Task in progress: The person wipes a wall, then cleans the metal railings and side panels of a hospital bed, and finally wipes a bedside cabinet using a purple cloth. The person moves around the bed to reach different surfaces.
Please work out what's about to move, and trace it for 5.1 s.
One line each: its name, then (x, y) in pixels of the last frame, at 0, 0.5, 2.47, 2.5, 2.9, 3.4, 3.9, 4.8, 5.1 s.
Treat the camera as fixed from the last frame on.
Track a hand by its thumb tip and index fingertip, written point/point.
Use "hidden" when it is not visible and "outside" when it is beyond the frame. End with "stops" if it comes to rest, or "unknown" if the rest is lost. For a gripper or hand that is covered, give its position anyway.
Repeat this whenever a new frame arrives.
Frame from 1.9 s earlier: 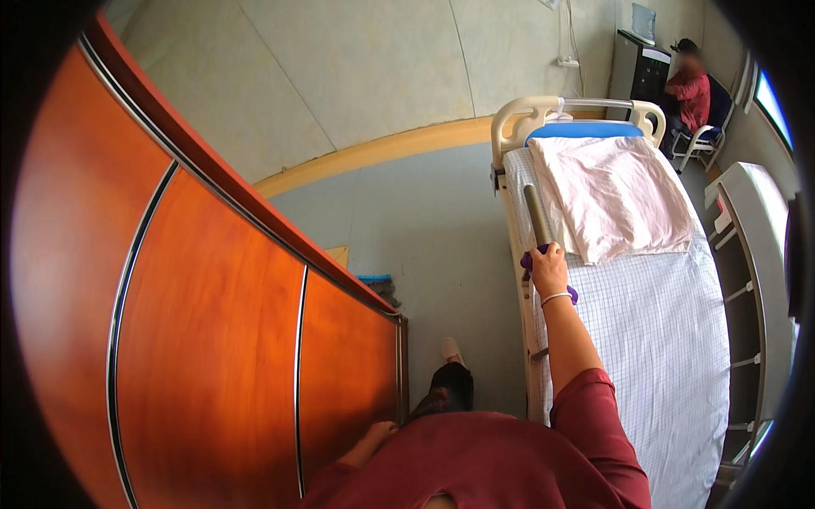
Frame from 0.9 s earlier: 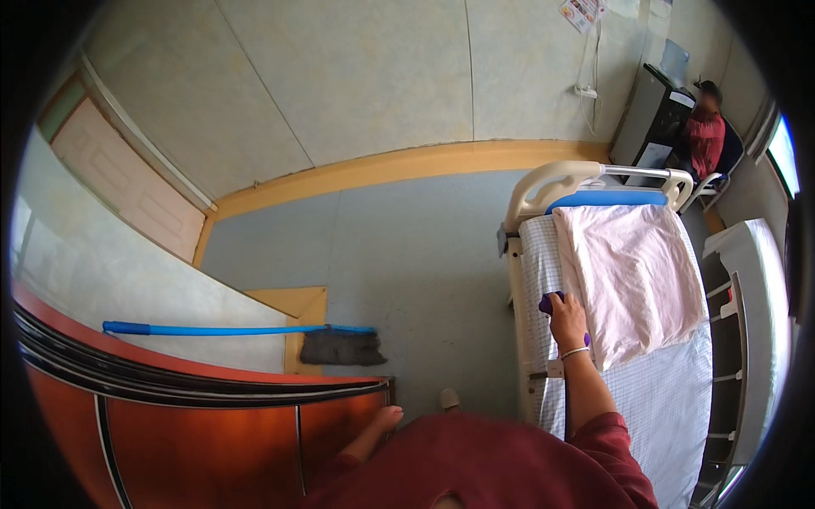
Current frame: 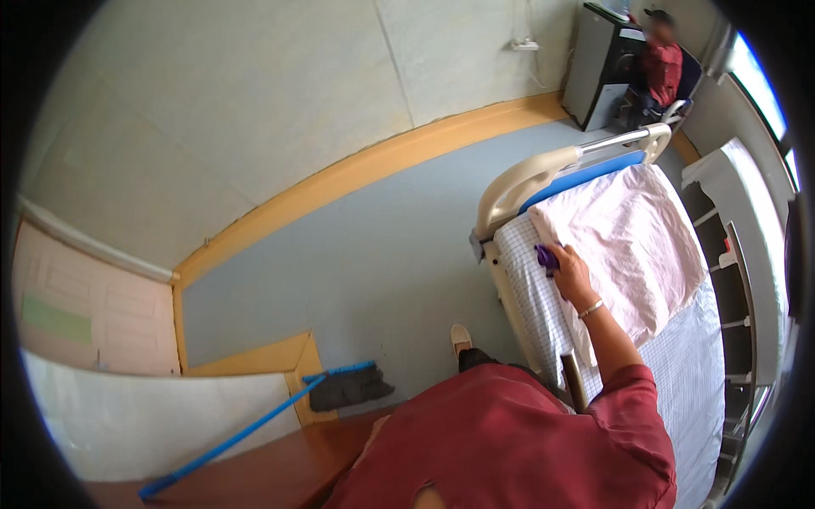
purple cleaning cloth: (548, 258) (528, 172) (573, 165) (575, 164) (586, 166) (588, 170) (600, 170) (626, 156) (671, 140)
left hand: (399, 421)/(397, 415) (377, 356)/(375, 360) (357, 184)/(363, 178) (361, 180)/(366, 175) (416, 132)/(418, 133) (448, 20)/(463, 29) (487, 28)/(498, 38) (497, 100)/(495, 106) (491, 103)/(490, 107)
right hand: (553, 264)/(549, 247) (496, 184)/(496, 178) (567, 171)/(574, 161) (570, 172)/(576, 161) (582, 172)/(588, 161) (584, 176)/(591, 164) (598, 176)/(603, 164) (626, 155)/(628, 156) (665, 140)/(669, 137)

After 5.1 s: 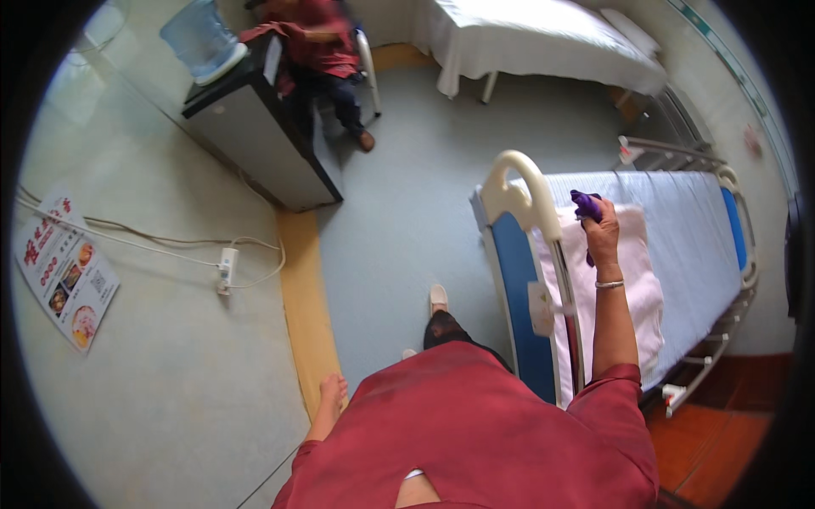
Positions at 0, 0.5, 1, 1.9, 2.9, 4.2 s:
purple cleaning cloth: (588, 210) (505, 167) (509, 190) (520, 178) (631, 130) (648, 173)
left hand: (336, 374)/(341, 376) (348, 323)/(350, 325) (362, 241)/(364, 248) outside outside outside
right hand: (581, 218)/(577, 203) (512, 171)/(507, 164) (519, 168)/(507, 172) (520, 184)/(517, 179) (624, 137)/(633, 125) (644, 168)/(651, 180)

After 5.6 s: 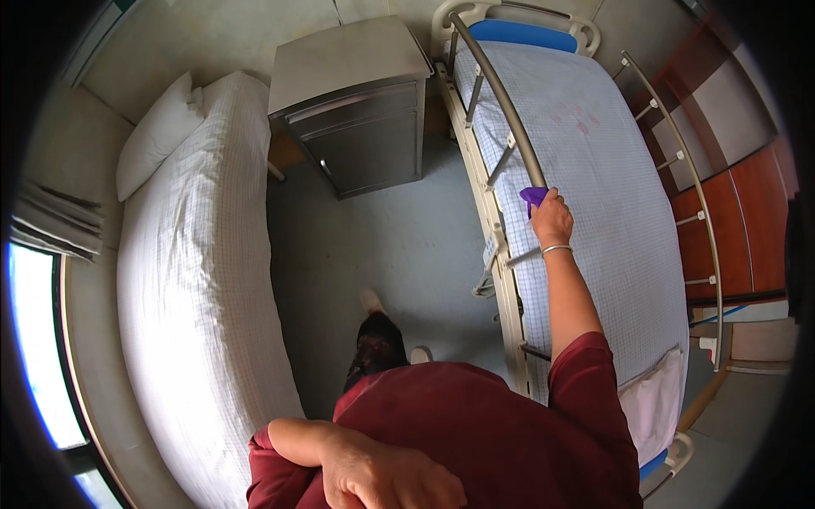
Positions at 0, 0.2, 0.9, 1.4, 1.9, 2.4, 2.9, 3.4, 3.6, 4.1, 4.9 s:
purple cleaning cloth: (535, 197) (525, 168) (516, 134) (472, 44) (466, 76) (465, 108) (507, 142) (494, 205) (510, 181) (479, 216) (532, 274)
left hand: outside (358, 351)/(404, 366) (319, 134)/(325, 137) (313, 82)/(309, 73) (311, 85)/(305, 77) (306, 85)/(301, 76) (313, 83)/(307, 73) (315, 79)/(309, 72) (314, 78)/(307, 71) (303, 79)/(298, 71) (313, 74)/(307, 70)
right hand: (534, 205)/(552, 196) (526, 175)/(544, 165) (516, 139)/(532, 125) (472, 49)/(475, 39) (452, 82)/(454, 81) (449, 115)/(453, 117) (486, 142)/(490, 144) (505, 198)/(508, 201) (519, 182)/(526, 181) (486, 212)/(487, 215) (532, 286)/(541, 281)

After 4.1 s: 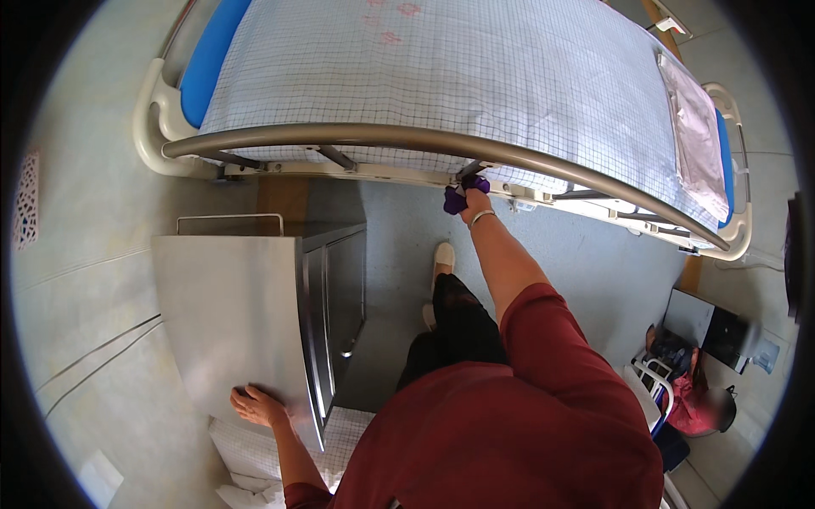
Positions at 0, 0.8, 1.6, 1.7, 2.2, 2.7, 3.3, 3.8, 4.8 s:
purple cleaning cloth: (465, 193) (585, 191) (577, 272) (561, 264) (567, 246) (583, 278) (582, 275) (584, 271) (635, 221)
left hand: (246, 387)/(231, 389) (236, 372)/(227, 375) (258, 310)/(246, 300) (315, 264)/(306, 248) (575, 150)/(544, 155) (543, 143)/(520, 143) (540, 138)/(516, 138) (516, 142)/(510, 141) (545, 142)/(525, 140)
right hand: (464, 184)/(465, 182) (596, 198)/(596, 187) (584, 271)/(581, 264) (571, 264)/(568, 257) (569, 244)/(568, 236) (586, 275)/(585, 271) (587, 273)/(583, 270) (584, 271)/(581, 271) (640, 224)/(640, 215)

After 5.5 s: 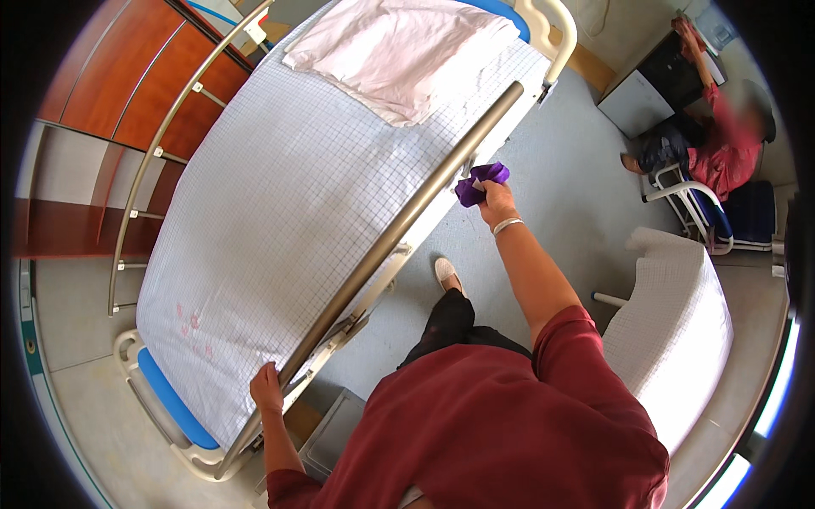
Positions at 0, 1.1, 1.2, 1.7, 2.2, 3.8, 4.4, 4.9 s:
purple cleaning cloth: (480, 183) (517, 160) (541, 140) (393, 219) (450, 166) (360, 275) (472, 140) (387, 231)
right hand: (481, 181)/(482, 173) (526, 155)/(519, 146) (538, 142)/(532, 129) (375, 263)/(369, 249) (447, 195)/(424, 174) (343, 318)/(325, 299) (452, 160)/(439, 149) (356, 264)/(349, 260)

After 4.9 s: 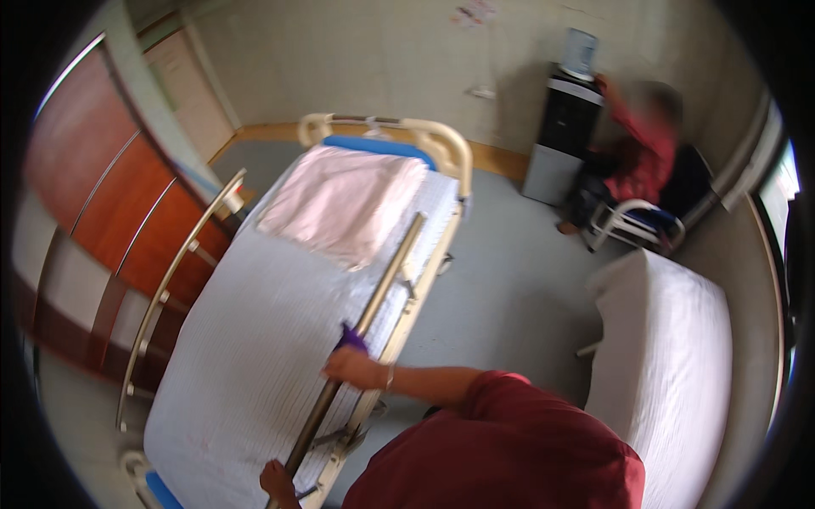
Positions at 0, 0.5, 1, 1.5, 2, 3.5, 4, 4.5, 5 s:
purple cleaning cloth: (349, 346) (335, 362) (390, 256) (404, 235) (414, 219) (458, 306) (455, 299) (426, 282) (445, 251)
left hand: (274, 464)/(278, 471) (272, 472)/(272, 476) (274, 476)/(271, 474) (271, 476)/(274, 478) (272, 480)/(273, 481) (283, 446)/(281, 443) (384, 308)/(371, 295) (381, 319)/(368, 305) (372, 331)/(363, 315)
right hand: (332, 373)/(325, 372) (338, 381)/(324, 373) (383, 272)/(380, 268) (397, 246)/(394, 241) (406, 232)/(402, 227) (449, 300)/(460, 303) (450, 299)/(458, 295) (423, 289)/(418, 284) (447, 258)/(435, 253)

